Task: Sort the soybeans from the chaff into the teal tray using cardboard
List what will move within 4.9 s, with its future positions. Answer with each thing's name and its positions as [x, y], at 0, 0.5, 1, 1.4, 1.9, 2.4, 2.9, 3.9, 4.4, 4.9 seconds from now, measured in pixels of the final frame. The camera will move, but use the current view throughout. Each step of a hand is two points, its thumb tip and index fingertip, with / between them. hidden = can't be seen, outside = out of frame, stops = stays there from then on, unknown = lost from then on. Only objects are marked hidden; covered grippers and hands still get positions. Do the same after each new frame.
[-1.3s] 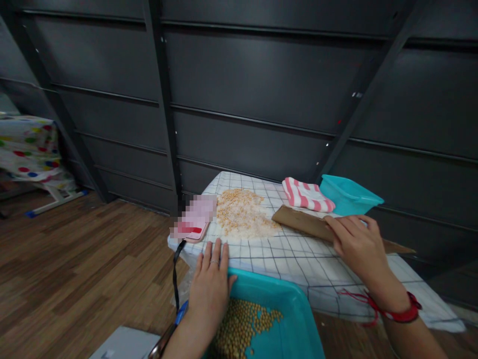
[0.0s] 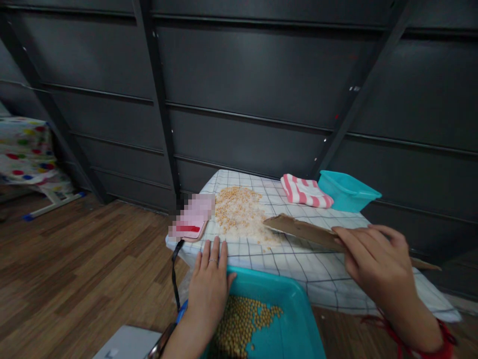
brown cardboard strip: [336, 240] [336, 253] [337, 249] [339, 247] [340, 260] [344, 263] [354, 263] [364, 285] [352, 272] [334, 263]
right hand: [346, 239]/[332, 232] [350, 257]/[330, 250] [348, 250]/[328, 244] [351, 250]/[333, 243] [359, 264]/[336, 256] [358, 268]/[337, 259] [375, 272]/[351, 262] [401, 299]/[370, 294] [371, 274]/[349, 269] [348, 273]/[316, 267]

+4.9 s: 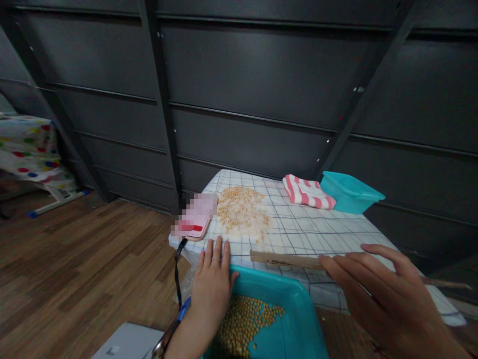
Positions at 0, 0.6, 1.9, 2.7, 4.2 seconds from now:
brown cardboard strip: [340, 265] [346, 283] [346, 282] [350, 276] [373, 275]
right hand: [353, 275]/[321, 269] [375, 304]/[342, 290] [376, 312]/[339, 287] [376, 300]/[347, 284] [396, 287]/[369, 272]

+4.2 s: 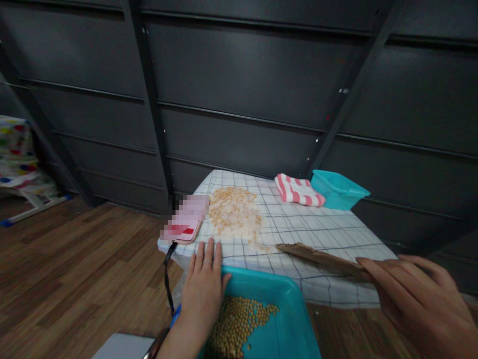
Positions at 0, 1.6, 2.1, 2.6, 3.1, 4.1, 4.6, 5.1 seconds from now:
brown cardboard strip: [362, 269] [357, 269] [348, 270] [344, 272] [347, 275] [350, 280] stops
right hand: [385, 280]/[358, 266] [380, 283]/[352, 274] [367, 277]/[343, 269] [361, 281]/[334, 276] [371, 291]/[342, 278] [386, 314]/[347, 287] [380, 298]/[351, 287] [383, 301]/[353, 285]

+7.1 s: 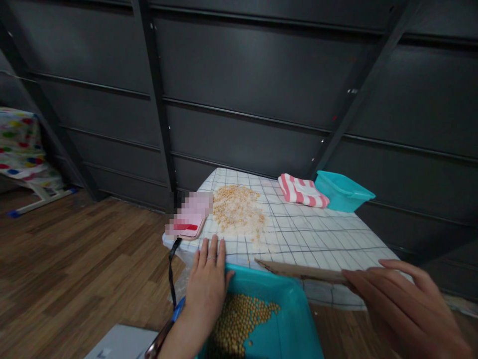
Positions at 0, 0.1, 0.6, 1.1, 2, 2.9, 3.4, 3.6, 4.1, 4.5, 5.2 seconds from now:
brown cardboard strip: [350, 278] [349, 276] [349, 273] [345, 272] [327, 237] [320, 247] [311, 253] [317, 251] [315, 257] [314, 263] [317, 264]
right hand: [371, 287]/[342, 279] [371, 285]/[345, 277] [371, 285]/[347, 279] [361, 275]/[339, 269] [337, 235]/[319, 231] [335, 252]/[315, 244] [328, 258]/[308, 252] [331, 257]/[310, 250] [331, 271]/[308, 259] [334, 275]/[308, 265] [337, 273]/[313, 265]

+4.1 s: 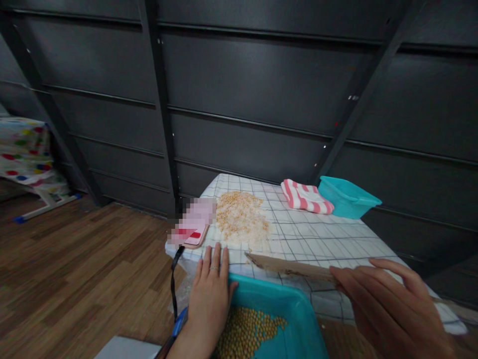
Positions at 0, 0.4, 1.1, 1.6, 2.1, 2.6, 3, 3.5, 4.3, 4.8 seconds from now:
brown cardboard strip: [335, 276] [335, 284] [338, 284] [335, 283] [340, 285] [338, 279] [340, 276] [347, 285] [329, 266] [321, 269]
right hand: [354, 293]/[327, 278] [360, 299]/[329, 285] [363, 296]/[334, 286] [360, 302]/[327, 290] [372, 309]/[339, 294] [364, 302]/[333, 287] [364, 300]/[335, 285] [368, 301]/[337, 290] [343, 274]/[317, 263] [336, 277]/[307, 266]

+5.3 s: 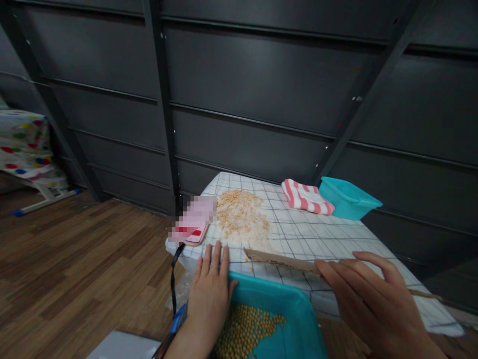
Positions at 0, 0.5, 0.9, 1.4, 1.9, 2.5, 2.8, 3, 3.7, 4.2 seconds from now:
brown cardboard strip: [327, 268] [325, 265] [325, 268] [336, 286] [334, 207] [327, 198] [326, 204] [328, 200] [345, 211] [356, 222]
left hand: [228, 275]/[227, 248] [227, 275]/[226, 248] [226, 275]/[226, 247] [226, 275]/[226, 248] [234, 273]/[233, 245] [243, 280]/[256, 251] stops
right hand: [343, 280]/[314, 269] [340, 276]/[312, 268] [343, 280]/[313, 272] [364, 300]/[337, 288] [339, 202]/[329, 199] [333, 198]/[319, 191] [337, 200]/[323, 194] [337, 199]/[323, 193] [351, 201]/[337, 198] [355, 212]/[343, 208]

